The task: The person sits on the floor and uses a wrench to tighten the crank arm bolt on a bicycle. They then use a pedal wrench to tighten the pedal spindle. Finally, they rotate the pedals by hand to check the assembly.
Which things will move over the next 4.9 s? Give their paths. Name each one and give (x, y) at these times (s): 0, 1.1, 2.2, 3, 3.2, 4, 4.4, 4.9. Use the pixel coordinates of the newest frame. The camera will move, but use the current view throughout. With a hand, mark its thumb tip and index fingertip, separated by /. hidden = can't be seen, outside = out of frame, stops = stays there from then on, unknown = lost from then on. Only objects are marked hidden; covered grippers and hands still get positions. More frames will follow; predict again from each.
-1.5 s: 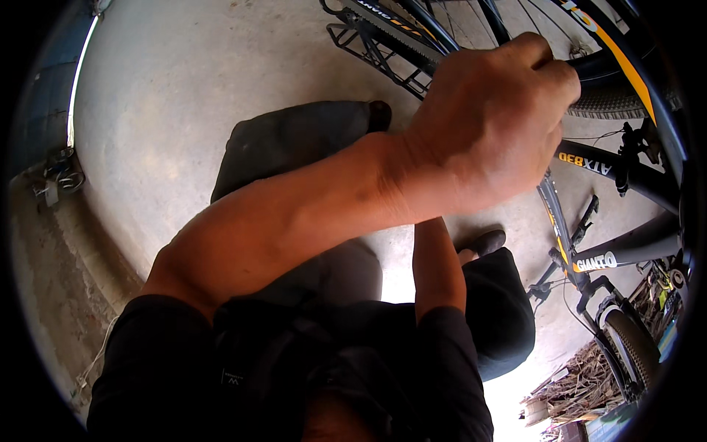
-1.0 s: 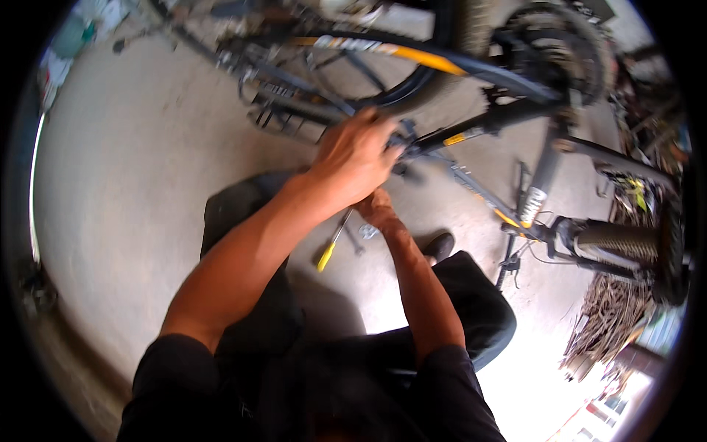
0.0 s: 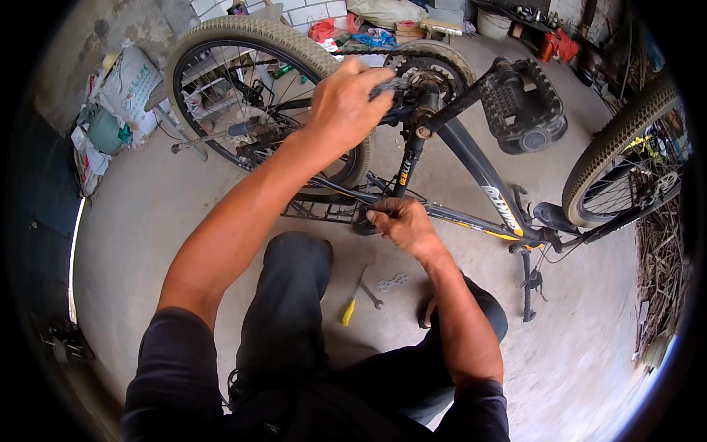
grey steel wool scouring pad: (386, 87) (443, 89) (415, 82) (421, 77) (443, 78) (427, 82) (435, 81) (439, 79)
left hand: (388, 95)/(388, 75) (435, 100)/(444, 72) (408, 90)/(414, 72) (412, 85)/(419, 65) (436, 89)/(444, 71) (416, 90)/(423, 70) (423, 89)/(433, 70) (429, 88)/(437, 68)
right hand: (370, 215)/(370, 215) (374, 221)/(376, 216) (375, 224)/(378, 216) (382, 225)/(385, 218) (381, 227)/(384, 219) (383, 228)/(385, 220) (384, 230)/(387, 222) (387, 230)/(392, 225)

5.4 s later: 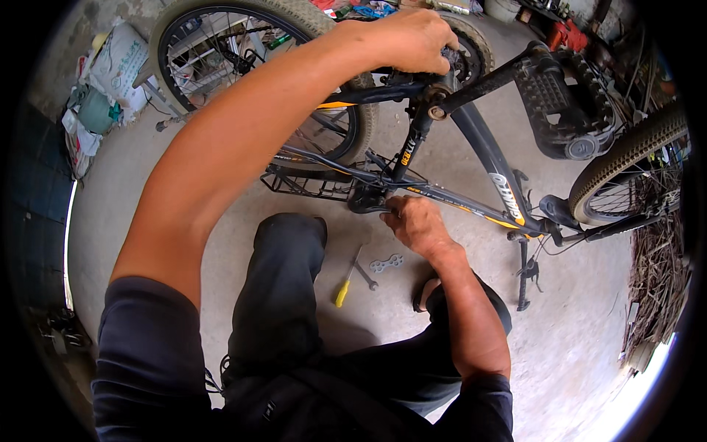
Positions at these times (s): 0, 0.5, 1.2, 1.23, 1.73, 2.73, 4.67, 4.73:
grey steel wool scouring pad: (451, 54) (455, 50) (446, 60) (445, 60) (450, 97) (455, 177) (470, 79) (466, 73)
left hand: (438, 62)/(449, 41) (444, 60)/(451, 40) (433, 65)/(432, 45) (434, 65)/(431, 45) (471, 49)/(446, 41) (459, 210)/(444, 171) (456, 215)/(455, 212) (456, 216)/(455, 213)
right hand: (389, 214)/(394, 209) (392, 216)/(396, 209) (391, 216)/(395, 207) (392, 215)/(396, 207) (400, 207)/(404, 199) (462, 183)/(468, 166) (483, 84)/(471, 63) (482, 84)/(469, 61)

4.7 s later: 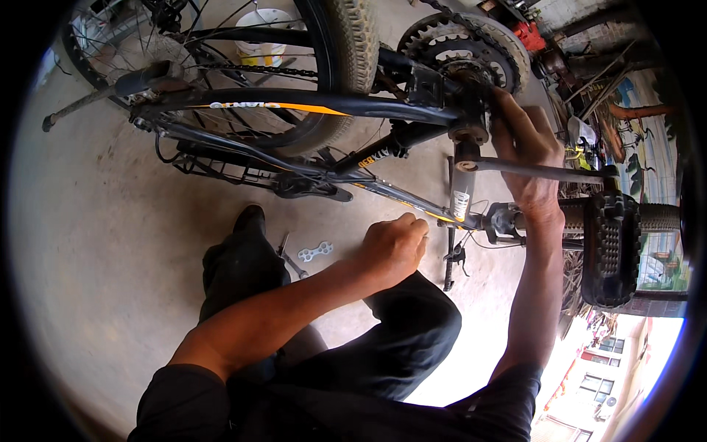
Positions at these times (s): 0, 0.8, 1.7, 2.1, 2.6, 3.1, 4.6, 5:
grey steel wool scouring pad: (488, 102) (486, 106) (483, 86) (483, 86) (485, 97) (485, 101) hidden (494, 227)
right hand: (502, 121)/(499, 91) (497, 123)/(492, 98) (501, 109)/(493, 82) (499, 109)/(493, 83) (500, 120)/(498, 93) (499, 127)/(497, 102) (492, 145)/(498, 126) (484, 232)/(497, 207)

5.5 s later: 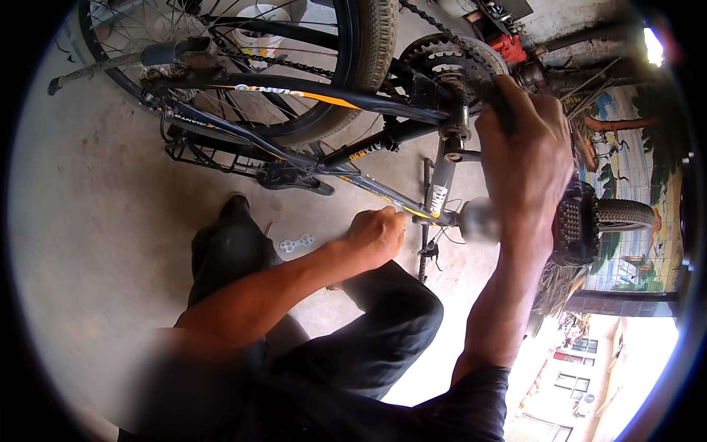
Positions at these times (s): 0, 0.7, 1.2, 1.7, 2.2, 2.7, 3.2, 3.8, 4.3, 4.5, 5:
grey steel wool scouring pad: (488, 94) (452, 90) (445, 89) (441, 85) (446, 84) (460, 80) (474, 96) (478, 86) (424, 177) (405, 178) (391, 161)
left hand: (401, 230)/(396, 228) (404, 232)/(398, 228) (405, 233)/(397, 228) (404, 231)/(397, 225) (404, 230)/(397, 224) (403, 227)/(400, 221) (404, 231)/(398, 225) (404, 230)/(397, 225) (404, 196)/(408, 177) (395, 205)/(386, 156) (391, 182)/(399, 138)
right hand: (495, 112)/(505, 83) (462, 100)/(460, 76) (468, 101)/(455, 86) (459, 100)/(449, 87) (458, 91)/(456, 88) (465, 91)/(458, 79) (482, 106)/(482, 86) (487, 99)/(484, 93) (432, 180)/(443, 173) (425, 178)/(415, 178) (401, 188)/(380, 176)

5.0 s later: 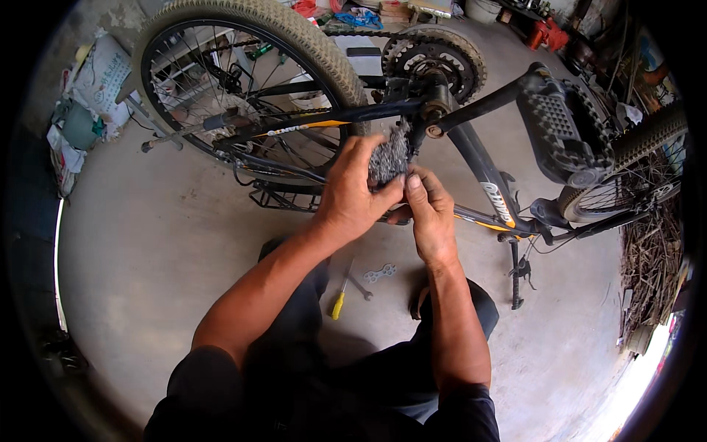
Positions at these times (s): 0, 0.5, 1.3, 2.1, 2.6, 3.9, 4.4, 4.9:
grey steel wool scouring pad: (390, 157) (416, 69) (416, 47) (416, 67) (419, 50) (404, 70) (416, 70) (416, 74)
left hand: (394, 174)/(383, 133) (405, 89)/(419, 58) (401, 71)/(428, 53) (391, 80)/(420, 67) (394, 73)/(422, 57) (381, 82)/(406, 68) (394, 82)/(418, 71) (394, 82)/(414, 70)
right hand: (407, 178)/(395, 175) (391, 204)/(395, 203) (375, 218)/(381, 218) (373, 227)/(379, 225) (373, 231)/(378, 227) (373, 235)/(380, 231) stops

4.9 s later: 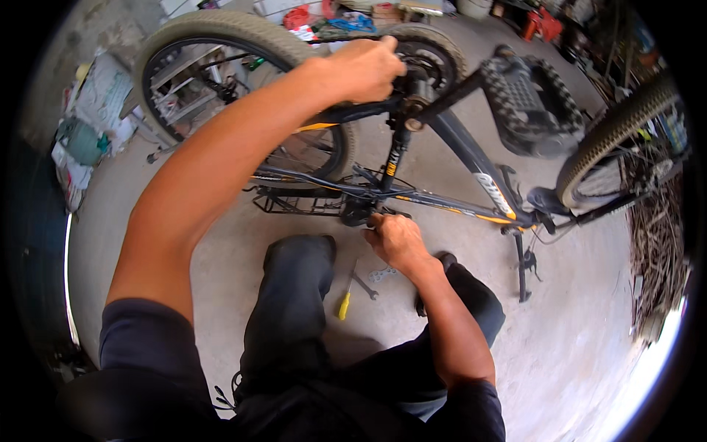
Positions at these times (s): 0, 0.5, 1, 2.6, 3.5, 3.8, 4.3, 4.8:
grey steel wool scouring pad: (398, 73) hidden hidden (413, 68) (429, 70) (399, 60) (397, 169) (434, 147)
left hand: (377, 83)/(396, 69) (399, 65)/(419, 48) (397, 77)/(409, 43) (412, 82)/(393, 70) (412, 80)/(426, 59) (385, 73)/(394, 51) (393, 198)/(387, 156) (407, 128)/(390, 92)
right hand: (368, 233)/(374, 228) (361, 228)/(365, 228) (363, 226)/(364, 227) (375, 230)/(378, 224) (372, 232)/(376, 226) (371, 232)/(376, 227) (399, 177)/(385, 166) (431, 159)/(442, 144)

